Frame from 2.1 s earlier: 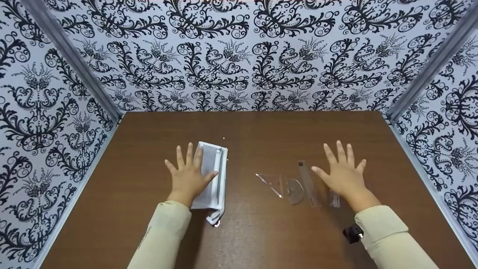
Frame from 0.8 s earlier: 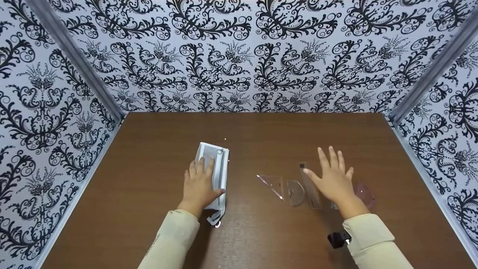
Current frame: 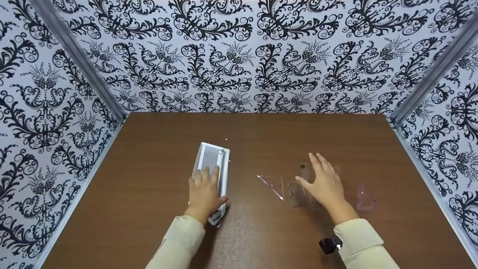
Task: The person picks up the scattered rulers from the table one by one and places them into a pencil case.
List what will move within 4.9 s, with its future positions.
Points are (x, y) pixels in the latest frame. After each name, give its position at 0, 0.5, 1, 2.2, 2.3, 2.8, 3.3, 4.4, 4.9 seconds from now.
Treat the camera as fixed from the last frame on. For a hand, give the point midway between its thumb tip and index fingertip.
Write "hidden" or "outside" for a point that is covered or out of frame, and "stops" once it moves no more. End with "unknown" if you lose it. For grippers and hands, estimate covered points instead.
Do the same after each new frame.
left hand: (224, 185) (223, 189) (224, 191) (222, 194) (222, 194) (222, 194) (223, 194) (220, 191) (221, 188)
right hand: (306, 168) (297, 171) (292, 174) (291, 176) (291, 176) (291, 176) (292, 176) (284, 181) (283, 182)

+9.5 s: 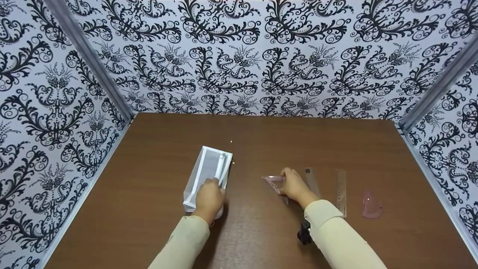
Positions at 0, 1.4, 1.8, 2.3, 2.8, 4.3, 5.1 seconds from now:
clear pink triangle ruler: (276, 185) (280, 181) (276, 180) (267, 182) (257, 183) (234, 188) (227, 184)
right hand: (282, 187) (285, 180) (280, 181) (271, 182) (262, 183) (238, 182) (232, 181)

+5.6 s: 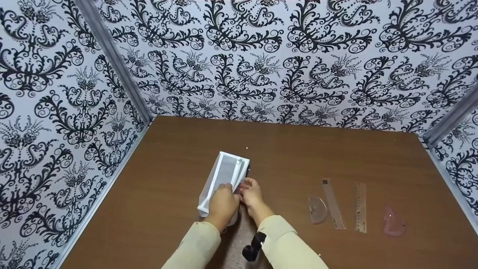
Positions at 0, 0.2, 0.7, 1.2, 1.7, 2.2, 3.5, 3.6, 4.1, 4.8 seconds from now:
right hand: (243, 187) (242, 188) (240, 188) (238, 189) (237, 190) (237, 190) (239, 183) (240, 183) (240, 183) (253, 178)

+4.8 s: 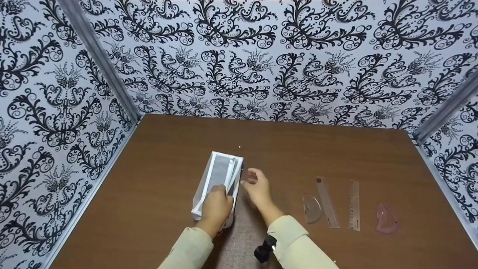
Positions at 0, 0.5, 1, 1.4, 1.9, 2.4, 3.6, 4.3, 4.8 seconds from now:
right hand: (247, 179) (264, 177) (278, 177) (287, 179) (299, 186) (307, 193) (312, 202) (311, 204) (309, 207)

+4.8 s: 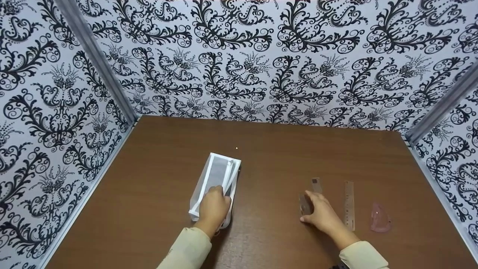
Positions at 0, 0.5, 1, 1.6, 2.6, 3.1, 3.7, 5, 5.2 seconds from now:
clear semicircular protractor: (307, 206) (306, 206) (306, 205) (306, 206) (303, 207) (301, 206) (298, 200) (286, 192) (283, 191)
right hand: (305, 207) (305, 207) (305, 206) (304, 206) (307, 204) (306, 203) (302, 197) (288, 190) (285, 189)

